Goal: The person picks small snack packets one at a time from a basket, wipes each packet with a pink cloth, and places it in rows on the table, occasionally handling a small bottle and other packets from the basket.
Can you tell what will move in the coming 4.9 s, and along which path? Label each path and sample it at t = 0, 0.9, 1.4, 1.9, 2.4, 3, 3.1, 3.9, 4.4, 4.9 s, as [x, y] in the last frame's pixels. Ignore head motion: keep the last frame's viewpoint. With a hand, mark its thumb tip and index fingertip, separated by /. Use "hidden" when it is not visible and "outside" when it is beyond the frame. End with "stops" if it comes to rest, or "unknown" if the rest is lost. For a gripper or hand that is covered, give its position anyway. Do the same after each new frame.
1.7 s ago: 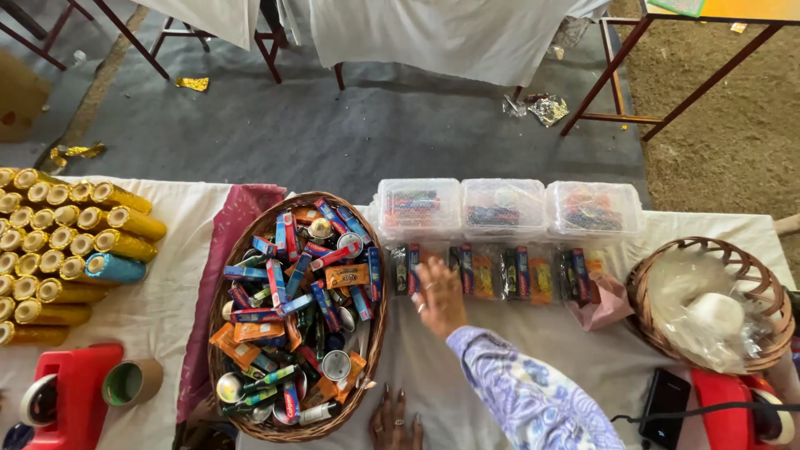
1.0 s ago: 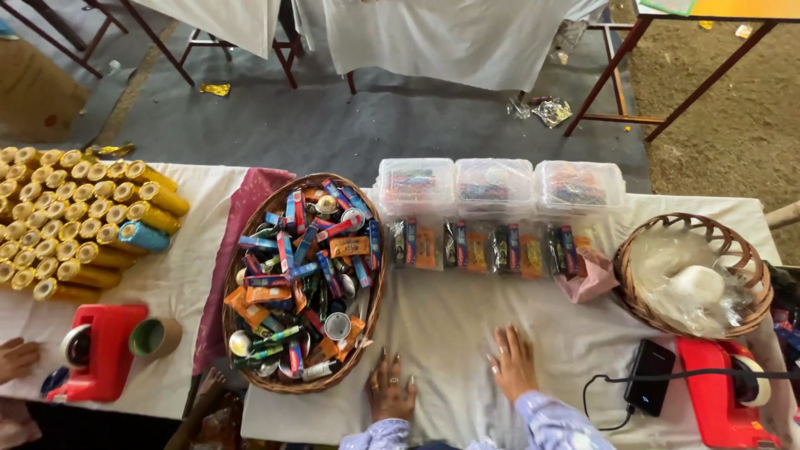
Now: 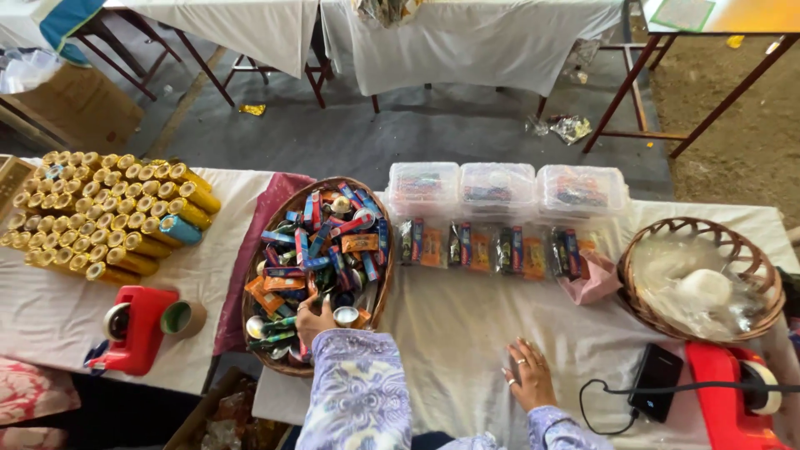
small dark green bottle: hidden [355, 323] [351, 322] hidden hidden hidden hidden hidden [348, 283] [419, 351]
orange packet: [360, 319] [360, 319] [364, 319] [327, 308] [351, 264] [353, 271] [358, 274] [357, 296] [351, 282] [384, 316]
small red and blue carton: hidden hidden hidden hidden hidden hidden hidden [336, 265] [334, 262] [419, 326]
left hand: [327, 301]/[313, 299] [360, 330]/[354, 315] [365, 326]/[350, 312] [344, 296]/[333, 290] [357, 272]/[344, 255] [366, 273]/[338, 259] [367, 274]/[337, 259] [363, 296]/[348, 278] [359, 288]/[345, 274] [423, 358]/[420, 344]

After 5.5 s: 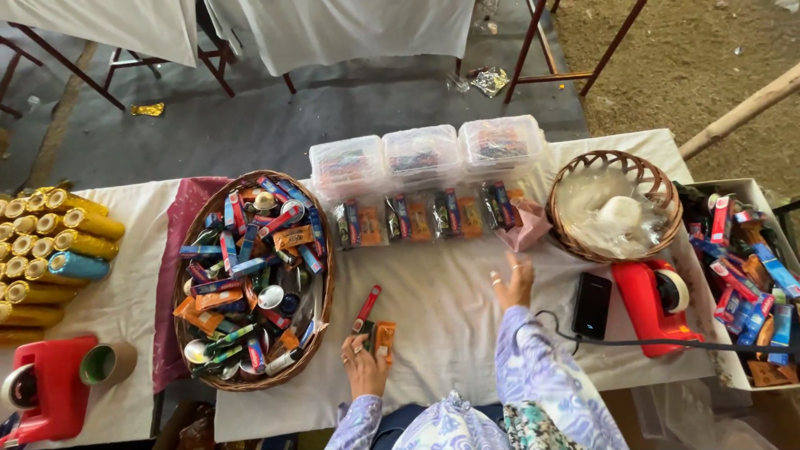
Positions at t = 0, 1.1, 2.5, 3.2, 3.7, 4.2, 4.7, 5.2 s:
pink cloth: [526, 225] [420, 310] [425, 317] [462, 319] [454, 310] [463, 324] [457, 336] [447, 327]
small dark green bottle: [364, 333] [410, 296] [430, 300] [421, 305] [464, 341] [438, 315] [449, 338] [449, 315]
orange packet: [384, 339] [375, 355] stops
left hand: [380, 352]/[364, 333] [387, 311]/[406, 289] [434, 336]/[430, 338] [426, 335]/[428, 348] [471, 363]/[461, 376] [435, 335]/[448, 355] [456, 356]/[444, 366] [439, 340]/[441, 366]
right hand: [492, 274]/[509, 251] [410, 362]/[401, 321] [442, 314]/[429, 307] [466, 317]/[459, 314] [467, 310]/[455, 295] [469, 318]/[461, 327] [450, 326]/[450, 303] [452, 326]/[442, 326]

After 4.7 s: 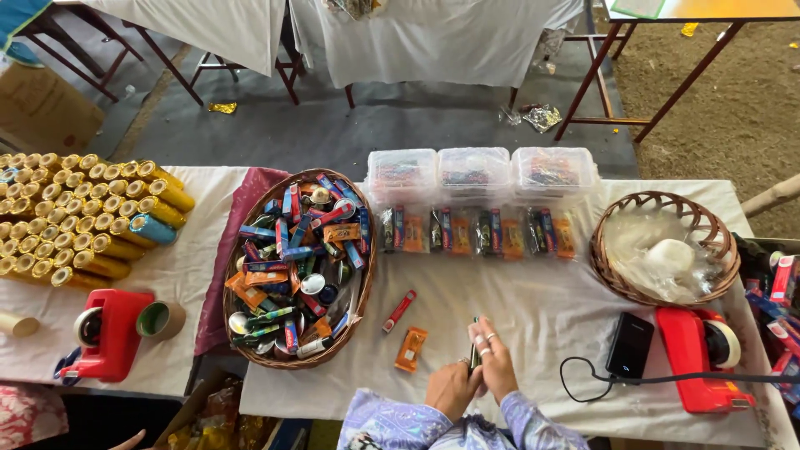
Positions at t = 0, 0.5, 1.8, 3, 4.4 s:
pink cloth: [482, 350] [475, 339] [467, 347] [462, 363] [500, 336]
small dark green bottle: [475, 350] [478, 328] [445, 342] [421, 334] [501, 349]
left hand: [481, 368]/[467, 378] [464, 351]/[463, 378] [467, 355]/[451, 340] [438, 335]/[432, 329] [505, 375]/[495, 378]
right hand: [477, 339]/[480, 316] [480, 338]/[469, 338] [483, 346]/[477, 342] [468, 367]/[458, 357] [516, 330]/[501, 329]

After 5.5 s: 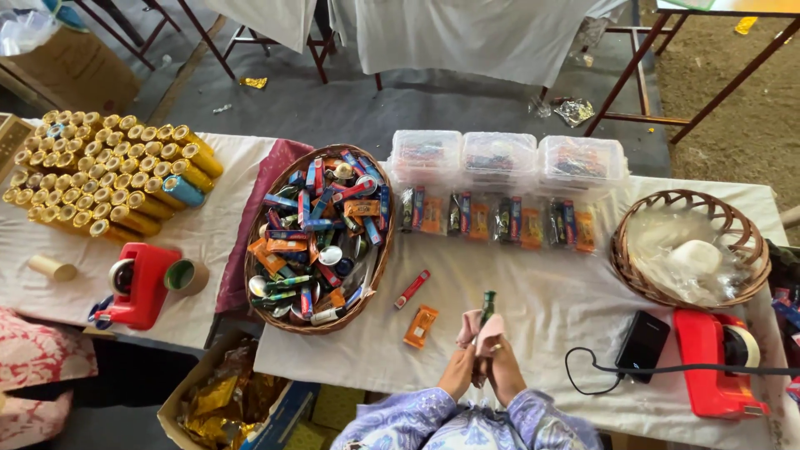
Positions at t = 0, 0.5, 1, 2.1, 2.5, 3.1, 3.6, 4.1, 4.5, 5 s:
pink cloth: [482, 331] [494, 337] [464, 358] [499, 323] [490, 326] [480, 331] [471, 323] [461, 347] [481, 321] [490, 321]
small dark green bottle: [486, 314] [494, 319] [460, 328] [489, 349] [488, 322] [484, 321] [480, 305] [456, 322] [468, 341] [490, 329]
left hand: [472, 344]/[482, 369] [471, 340]/[470, 356] [451, 323]/[458, 329] [488, 356]/[479, 368] [477, 342]/[475, 356] [479, 348]/[471, 361] [453, 332]/[466, 349] [450, 329]/[466, 340] [474, 351]/[468, 354] [468, 335]/[477, 360]
right hand: [499, 334]/[470, 347] [501, 346]/[493, 328] [466, 363]/[476, 331] [505, 329]/[492, 321] [500, 326]/[483, 328] [490, 341]/[471, 330] [469, 329]/[454, 330] [461, 360]/[467, 361] [490, 330]/[480, 328] [506, 332]/[492, 325]

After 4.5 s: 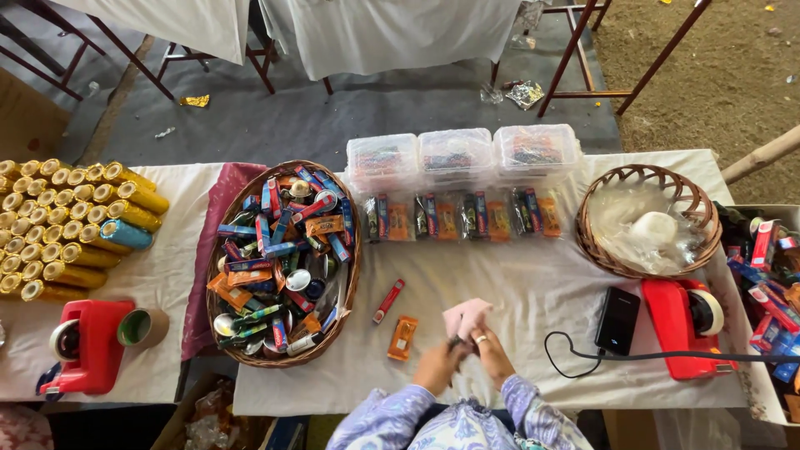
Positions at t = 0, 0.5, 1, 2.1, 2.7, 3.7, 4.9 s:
pink cloth: [466, 319] [475, 317] [457, 336] [482, 304] [491, 326] [475, 306] [477, 321]
small dark green bottle: [456, 342] [476, 328] [438, 324] [458, 344] [433, 286] stops
small red and blue carton: [388, 301] [388, 301] [388, 301] [388, 301] [388, 301] [463, 328] [470, 315]
left hand: [463, 349]/[458, 353] [456, 334]/[468, 358] [442, 327]/[440, 327] [462, 345]/[457, 347] [403, 306]/[386, 290] [458, 331]/[457, 326] [451, 326]/[455, 361]
right hand: [476, 327]/[466, 325] [492, 325]/[477, 321] [454, 351]/[457, 341] [497, 306]/[488, 302] [498, 330]/[497, 325] [468, 309]/[484, 288] [485, 321]/[459, 328]

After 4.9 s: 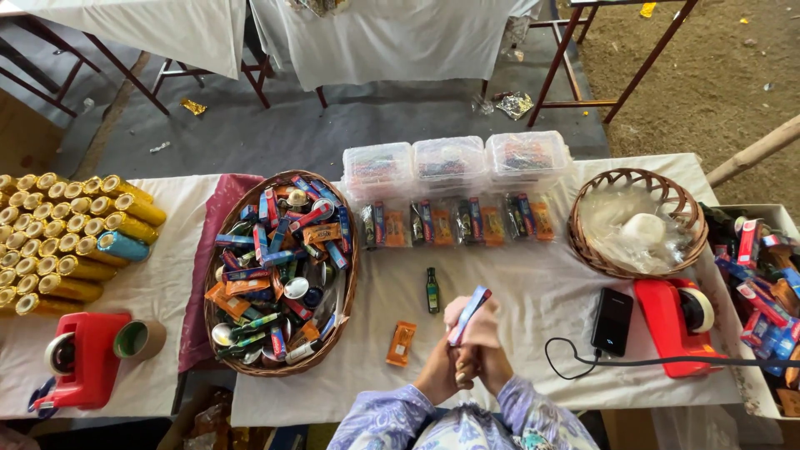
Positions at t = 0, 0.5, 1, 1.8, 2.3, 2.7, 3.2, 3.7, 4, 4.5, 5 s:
pink cloth: [476, 323] [457, 331] [456, 337] [492, 307] [484, 315] [468, 328] [453, 335] [453, 340] [466, 338] [475, 335] [511, 310]
small red and blue carton: [469, 316] [457, 306] [438, 308] [486, 335] [478, 335] [463, 325] [467, 326] [440, 317] [433, 324] [458, 335] [486, 324]
left hand: [450, 328]/[455, 363] [448, 328]/[464, 338] [437, 322]/[444, 323] [481, 353]/[470, 358] [480, 357]/[466, 369] [464, 345]/[467, 367] [449, 330]/[470, 367] [433, 327]/[439, 334] [426, 324]/[440, 334] [454, 340]/[451, 347] [405, 351]/[403, 325]
right hand: [484, 322]/[458, 330] [460, 340]/[456, 323] [461, 353]/[461, 336] [511, 308]/[496, 303] [483, 322]/[479, 314] [471, 322]/[458, 324] [479, 324]/[461, 328] [446, 354]/[457, 351] [463, 354]/[463, 351] [474, 330]/[462, 329] [500, 316]/[515, 310]

